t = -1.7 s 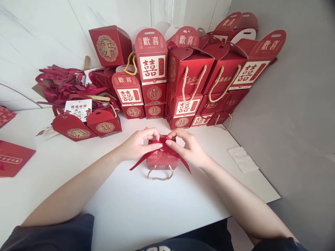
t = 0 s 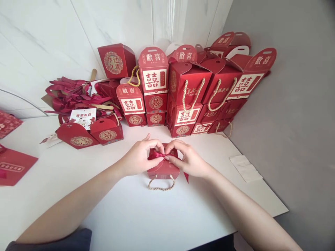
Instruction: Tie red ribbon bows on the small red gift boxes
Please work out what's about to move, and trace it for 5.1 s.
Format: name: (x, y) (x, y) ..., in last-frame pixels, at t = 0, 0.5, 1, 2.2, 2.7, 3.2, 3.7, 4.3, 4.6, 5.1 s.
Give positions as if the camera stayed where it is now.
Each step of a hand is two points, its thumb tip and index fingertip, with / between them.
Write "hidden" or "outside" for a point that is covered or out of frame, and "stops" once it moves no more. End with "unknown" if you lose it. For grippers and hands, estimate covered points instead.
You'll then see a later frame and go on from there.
small red gift box with gold lettering: (163, 165) (164, 166) (164, 165) (163, 159) (163, 158) (163, 158) (161, 162) (156, 160) (163, 156) (163, 155)
red satin ribbon: (162, 155) (164, 156) (163, 154) (160, 152) (161, 151) (165, 149) (161, 154) (155, 154) (160, 154) (164, 152)
left hand: (161, 157)/(162, 156) (157, 155)/(160, 158) (158, 152)/(152, 155) (155, 155)/(155, 144) (142, 150)/(153, 155) (149, 150)/(157, 150) (157, 151)/(148, 156) (159, 148)/(152, 158) (159, 147)/(153, 156) (162, 152)/(156, 157)
right hand: (167, 157)/(166, 156) (168, 153)/(165, 154) (166, 155)/(163, 152) (176, 146)/(173, 144) (176, 145)/(175, 145) (174, 149)/(173, 145) (175, 146)/(183, 150) (157, 181)/(155, 176) (144, 182)/(144, 169) (153, 188)/(143, 180)

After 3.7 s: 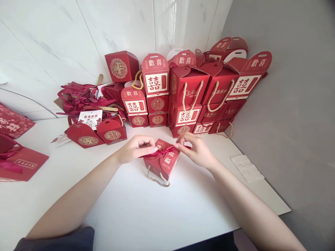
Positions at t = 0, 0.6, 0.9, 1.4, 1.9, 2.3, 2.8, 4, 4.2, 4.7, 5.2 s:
small red gift box with gold lettering: (162, 160) (158, 158) (165, 154) (164, 153) (164, 161) (164, 161) (166, 160) (167, 160) (167, 159) (168, 159) (165, 158)
left hand: (158, 149)/(150, 154) (161, 146)/(155, 156) (161, 145)/(155, 154) (164, 150)/(158, 155) (168, 157)/(160, 156) (168, 159)/(159, 157) (171, 157)/(165, 152) (171, 163)/(160, 157) (170, 162)/(156, 158) (168, 160)/(158, 159) (163, 146)/(155, 155)
right hand: (176, 145)/(183, 148) (159, 177)/(157, 172) (146, 178)/(146, 166) (155, 182)/(145, 175) (183, 141)/(175, 140) (182, 155)/(182, 151) (177, 180)/(173, 181) (175, 150)/(179, 158) (175, 149)/(180, 157) (176, 147)/(177, 155) (179, 154)/(177, 150)

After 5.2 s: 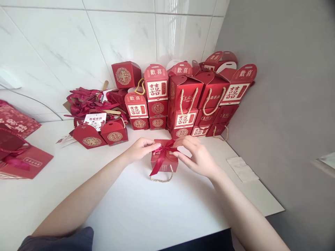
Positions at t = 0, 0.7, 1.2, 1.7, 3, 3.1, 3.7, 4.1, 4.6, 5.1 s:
left hand: (162, 145)/(155, 154) (163, 145)/(151, 152) (163, 145)/(150, 152) (163, 144)/(151, 152) (169, 161)/(158, 155) (168, 161)/(156, 155) (167, 159)/(161, 155) (169, 150)/(158, 156) (164, 149)/(157, 156) (165, 149)/(155, 154)
right hand: (176, 152)/(175, 149) (176, 146)/(169, 143) (171, 145)/(175, 152) (176, 148)/(184, 157) (175, 149)/(183, 156) (175, 149)/(183, 156) (178, 147)/(184, 156) (179, 141)/(178, 153) (183, 137)/(178, 140) (169, 173)/(161, 170)

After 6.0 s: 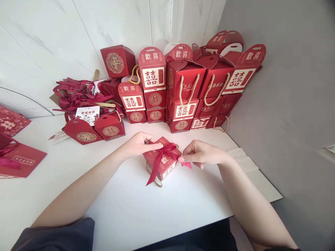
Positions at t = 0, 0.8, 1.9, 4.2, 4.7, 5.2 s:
right hand: (179, 159)/(188, 166) (181, 146)/(180, 151) (173, 157)/(171, 140) (172, 157)/(174, 161) (176, 146)/(174, 148) (177, 145)/(176, 148)

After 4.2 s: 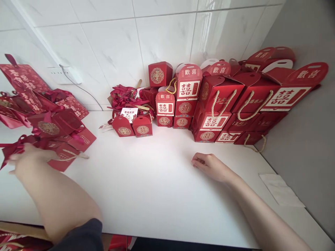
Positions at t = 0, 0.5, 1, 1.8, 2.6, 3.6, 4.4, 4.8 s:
small red gift box with gold emblem: (142, 125) (145, 124) (147, 126) (197, 146) (198, 150) (200, 152) (187, 145) (187, 145)
right hand: (195, 161)/(196, 166) (200, 152)/(198, 154) (202, 152)/(200, 154) (200, 154)/(195, 148) (206, 144)/(206, 131) (204, 144)/(198, 144) (198, 151)/(194, 143) (198, 151)/(194, 143)

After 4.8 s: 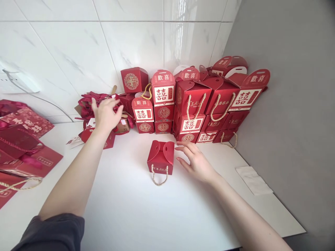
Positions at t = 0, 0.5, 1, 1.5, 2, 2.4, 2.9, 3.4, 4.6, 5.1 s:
small red gift box with gold emblem: (161, 158) (161, 158) (161, 158) (161, 158) (161, 158) (161, 158) (161, 158) (161, 158) (168, 157) (174, 165)
red satin ribbon: hidden (173, 152) (187, 158) (191, 164) (192, 182) (197, 189) (175, 170) (187, 172) (215, 212) (215, 212)
left hand: (122, 106)/(122, 102) (183, 157)/(177, 135) (188, 166)/(188, 159) (193, 162)/(191, 171) (198, 200)/(199, 205) (199, 195)/(194, 203) (186, 162)/(185, 167) (191, 174)/(186, 183) (173, 163)/(176, 164) (176, 162)/(178, 163)
right hand: (180, 158)/(175, 150) (182, 160)/(176, 153) (202, 141)/(198, 146) (223, 130)/(220, 133) (232, 127)/(232, 130) (220, 130)/(215, 132) (184, 154)/(176, 160) (201, 138)/(197, 138) (183, 156)/(192, 168) (185, 157)/(194, 170)

